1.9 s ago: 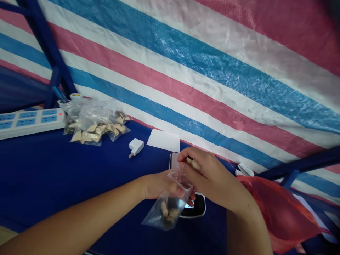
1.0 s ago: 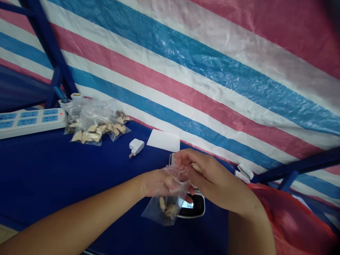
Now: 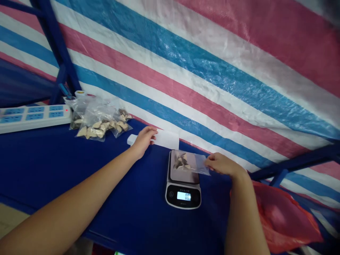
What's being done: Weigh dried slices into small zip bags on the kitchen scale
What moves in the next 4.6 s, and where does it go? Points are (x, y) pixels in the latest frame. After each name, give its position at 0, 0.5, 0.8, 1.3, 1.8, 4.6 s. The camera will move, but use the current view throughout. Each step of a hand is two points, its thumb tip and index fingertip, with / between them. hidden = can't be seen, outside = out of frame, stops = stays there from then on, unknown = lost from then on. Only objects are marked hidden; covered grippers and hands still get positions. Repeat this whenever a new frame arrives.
white USB charger plug: (132, 140) (124, 136) stops
left hand: (161, 133)/(159, 132) (170, 144)/(168, 148) (171, 145)/(168, 148) (172, 146)/(168, 148) (173, 147)/(170, 149) unknown
right hand: (204, 161)/(211, 168) (216, 166)/(215, 162) (211, 169)/(214, 162) (219, 158)/(214, 166) (266, 184)/(261, 184) (250, 208)/(244, 202)

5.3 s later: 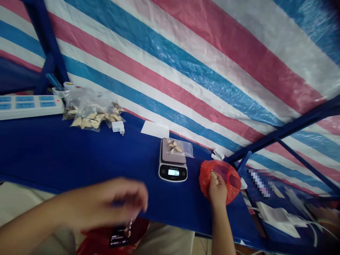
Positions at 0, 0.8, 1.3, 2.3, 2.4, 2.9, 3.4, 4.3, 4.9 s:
pale dried slice: (215, 176) (199, 147) (194, 149) (181, 149) (181, 149) (181, 149) (181, 149) hidden hidden
dark-edged dried slice: (217, 181) (205, 150) (202, 152) (199, 152) (198, 153) (196, 149) (188, 149) (180, 149) (180, 149)
right hand: (213, 173)/(211, 173) (197, 144)/(200, 147) (193, 146)/(194, 151) (198, 147)/(198, 147) (197, 150)/(197, 147) (194, 147)/(195, 147) (189, 148)/(192, 149) (197, 143)/(198, 148) (195, 142)/(196, 151)

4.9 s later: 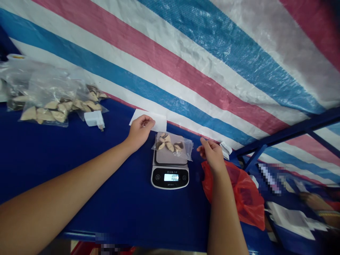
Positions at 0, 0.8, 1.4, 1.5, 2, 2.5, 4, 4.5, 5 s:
small clear zip bag of dried slices: (173, 145) (178, 155) (190, 170) (191, 168) (189, 147) (182, 148) (181, 148) (179, 148) (163, 194)
left hand: (154, 122)/(153, 124) (172, 154)/(177, 132) (187, 181)/(192, 156) (188, 179)/(193, 159) (181, 147)/(177, 139) (149, 124)/(148, 125) (154, 127)/(151, 121) (171, 137)/(175, 120) (170, 188)/(157, 180)
right hand: (200, 137)/(201, 149) (202, 145)/(202, 146) (209, 154)/(212, 152) (208, 153)/(209, 149) (217, 137)/(220, 139) (213, 138)/(210, 145) (202, 139)/(199, 150) (197, 144)/(195, 143) (173, 173)/(175, 170)

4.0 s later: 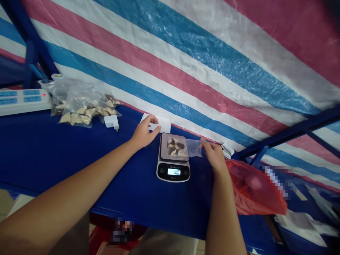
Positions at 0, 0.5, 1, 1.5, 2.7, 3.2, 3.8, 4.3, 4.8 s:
small clear zip bag of dried slices: (183, 147) (181, 146) (166, 181) (123, 127) hidden hidden hidden hidden hidden
red plastic bag: (252, 188) (252, 188) (252, 188) (252, 188) (235, 190) (220, 200) (221, 197) stops
left hand: (159, 127)/(157, 123) (173, 135)/(176, 121) (171, 170)/(161, 164) (134, 102)/(123, 102) (150, 132)/(149, 134) (147, 130)/(146, 132) (127, 128)/(132, 125) (152, 117)/(156, 119) (116, 91)/(112, 81)
right hand: (201, 138)/(199, 148) (195, 141)/(194, 141) (174, 162)/(175, 158) (181, 148)/(181, 148) (213, 190)/(218, 186) (213, 212)/(218, 201) (204, 206)/(206, 199) stops

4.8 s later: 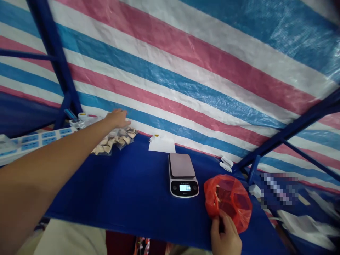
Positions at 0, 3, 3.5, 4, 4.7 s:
bunch of filled clear zip bags: (110, 135) (113, 136) (120, 136) (125, 137) (130, 136)
left hand: (132, 122)/(129, 115) (119, 124)/(121, 120) (135, 116)/(134, 116) (138, 125)/(135, 123) (136, 123)/(139, 121)

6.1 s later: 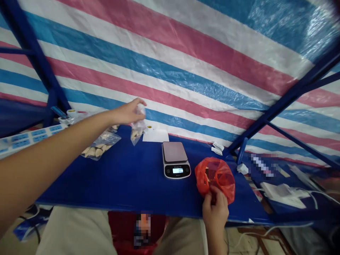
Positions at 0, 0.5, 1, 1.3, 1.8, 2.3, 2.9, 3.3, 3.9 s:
red plastic bag: (215, 180) (234, 181) (215, 173) (215, 178) (210, 181) (204, 184) (206, 183) (205, 182) (210, 180)
bunch of filled clear zip bags: (138, 126) (223, 196) (241, 204) (252, 208) (232, 187) (217, 170) (212, 172) (211, 174) (215, 172)
left hand: (143, 118)/(144, 107) (223, 181)/(231, 164) (212, 177)/(215, 175) (195, 182)/(199, 182) (195, 171)/(196, 174) (203, 168)/(206, 161) (197, 166)/(198, 167) (198, 164)/(197, 167) (196, 160)/(197, 164)
right hand: (210, 193)/(211, 188) (256, 221)/(227, 192) unknown

